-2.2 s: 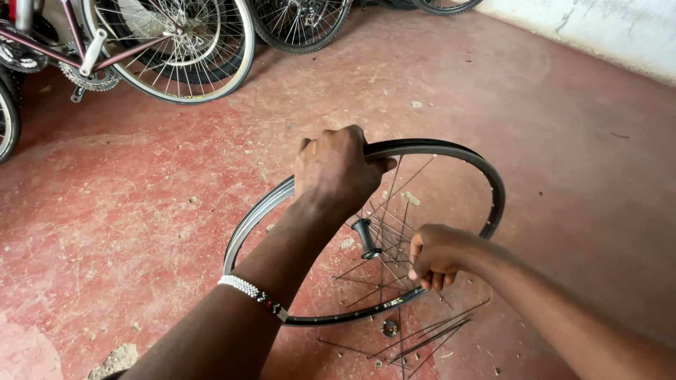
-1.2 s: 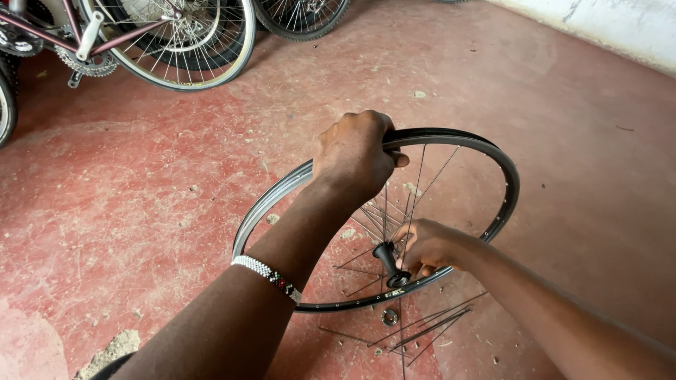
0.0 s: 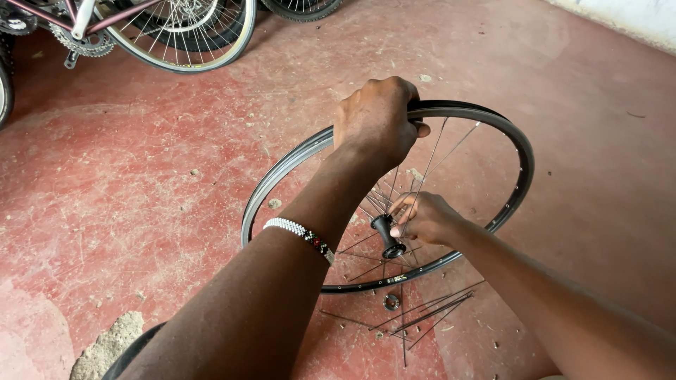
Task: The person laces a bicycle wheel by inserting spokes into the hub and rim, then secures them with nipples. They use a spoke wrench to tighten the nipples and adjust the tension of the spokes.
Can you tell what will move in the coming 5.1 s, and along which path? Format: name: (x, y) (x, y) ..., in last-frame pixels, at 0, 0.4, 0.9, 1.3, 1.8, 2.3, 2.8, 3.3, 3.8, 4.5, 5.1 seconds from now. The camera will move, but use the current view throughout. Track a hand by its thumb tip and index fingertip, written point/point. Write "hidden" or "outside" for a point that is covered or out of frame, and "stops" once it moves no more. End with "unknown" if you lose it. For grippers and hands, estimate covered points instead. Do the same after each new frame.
black bicycle wheel rim: (388, 197) (398, 196) (402, 195) (395, 193) (399, 196) (411, 202) (406, 198) (403, 190) (412, 176) (400, 179) (382, 184)
black wheel hub with spokes: (388, 236) (387, 237) (389, 236) (384, 218) (402, 236) (414, 223) (407, 230) (407, 216) (407, 200) (404, 222) (395, 197)
left hand: (418, 133)/(415, 122) (430, 139)/(428, 125) (433, 141)/(434, 125) (419, 130)/(419, 117) (420, 130)/(422, 111) (423, 135)/(426, 114) (416, 133)/(421, 116) (407, 123)/(408, 101) (399, 120)/(400, 98) (402, 125)/(405, 105) (416, 117)/(405, 99)
right hand: (394, 238)/(393, 218) (389, 233)/(384, 213) (397, 216)/(384, 186) (410, 184)/(416, 179) (475, 151)/(475, 146) (477, 128)/(477, 129) (472, 130)/(472, 131) (471, 112)/(475, 114) (467, 121)/(465, 121) (444, 104)/(448, 82) (448, 83)/(454, 76)

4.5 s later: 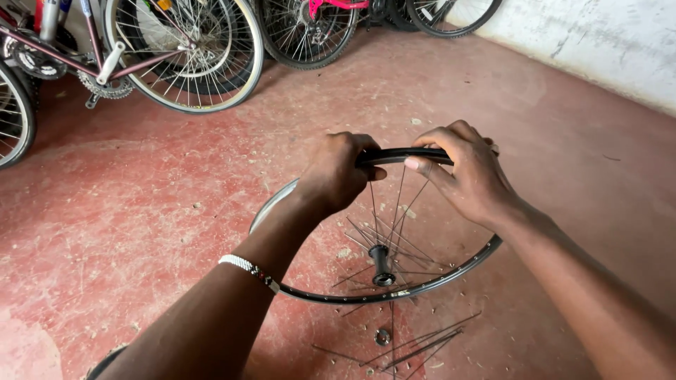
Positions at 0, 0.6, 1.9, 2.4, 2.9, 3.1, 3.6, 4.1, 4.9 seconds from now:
black bicycle wheel rim: (377, 226) (362, 230) (393, 212) (378, 231) (378, 235) (378, 235) (382, 235) stops
black wheel hub with spokes: (381, 265) (373, 242) (391, 221) (383, 253) (383, 248) (383, 251) (380, 250) (384, 261) (377, 253)
left hand: (379, 179)/(381, 161) (390, 173)/(381, 157) (405, 157)/(403, 145) (398, 159)/(396, 148) (394, 156)/(400, 147) (392, 158)/(403, 149) (397, 163)/(403, 155) stops
right hand: (412, 163)/(415, 145) (413, 147)/(420, 140) (443, 144)/(431, 133) (414, 173)/(405, 171) (374, 178)/(385, 164) (379, 174)/(385, 168) (384, 172)/(384, 172) (386, 175)/(392, 176) (391, 174)/(383, 169)

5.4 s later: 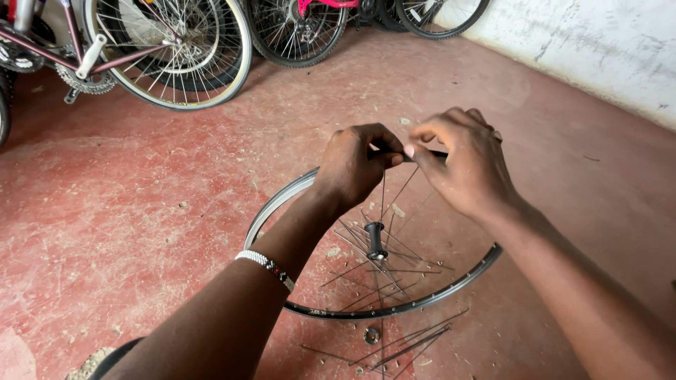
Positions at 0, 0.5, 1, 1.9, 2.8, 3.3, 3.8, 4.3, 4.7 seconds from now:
black bicycle wheel rim: (375, 234) (382, 229) (383, 230) (391, 230) (386, 231) (387, 231) (390, 232) (393, 233) (388, 231)
black wheel hub with spokes: (375, 241) (381, 243) (380, 242) (373, 236) (365, 230) (365, 235) (365, 240) (380, 242) (375, 241)
left hand: (399, 162)/(400, 154) (383, 170)/(383, 157) (383, 170)/(384, 160) (405, 145)/(409, 137) (410, 150)/(398, 148) (405, 147)/(404, 147) (412, 148)/(394, 150) (413, 146)/(401, 133) (408, 148)/(400, 145)
right hand: (418, 149)/(415, 137) (431, 171)/(439, 140) (439, 174)/(454, 170) (393, 179)/(386, 177) (391, 182)/(377, 181) (388, 187)/(376, 186) (380, 194)/(380, 191) (386, 185)/(384, 183) (388, 186)/(380, 183)

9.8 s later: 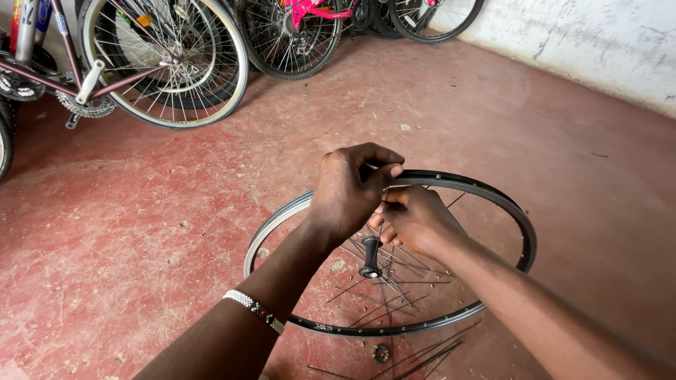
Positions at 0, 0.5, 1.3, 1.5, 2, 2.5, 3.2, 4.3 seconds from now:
left hand: (399, 174)/(400, 167) (400, 167)/(380, 159) (392, 164)/(374, 166) (396, 167)/(390, 167) (389, 163)/(368, 167) (387, 169)/(387, 167) (384, 171)/(384, 167) (391, 158)/(377, 162)

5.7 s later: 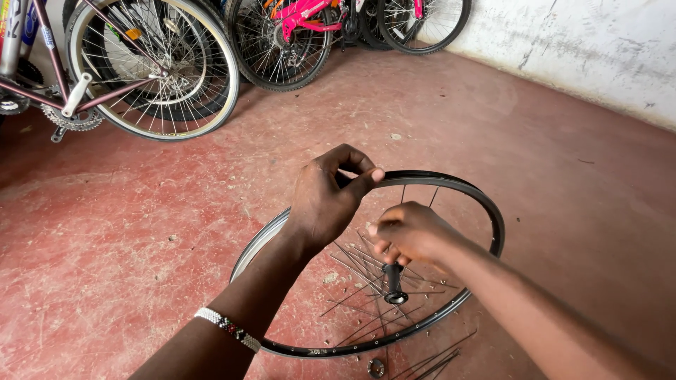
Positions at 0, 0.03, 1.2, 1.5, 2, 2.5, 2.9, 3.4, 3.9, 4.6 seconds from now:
black bicycle wheel rim: (368, 263) (367, 263) (360, 264) (361, 262) (364, 264) (366, 264) (363, 265) (360, 269) (356, 269) (355, 272)
black wheel hub with spokes: (394, 283) (394, 283) (370, 269) (381, 273) (374, 273) (376, 276) (376, 274) hidden hidden (388, 278)
left hand: (381, 176)/(371, 177) (383, 180)/(375, 180) (372, 189)/(377, 175) (370, 194)/(374, 175) (376, 200)/(378, 184) (375, 200)/(377, 183) (375, 199)/(377, 184) (379, 193)/(373, 188) (381, 196)/(374, 192) (376, 194)/(366, 190)
right hand: (379, 230)/(374, 234) (377, 222)/(371, 232) (374, 269)/(381, 283) (393, 267)/(399, 280) (396, 237)/(403, 229) (390, 227)/(393, 226) (393, 260)/(410, 254) (365, 281)/(368, 278) (379, 294)/(382, 295) (406, 290)/(410, 281)

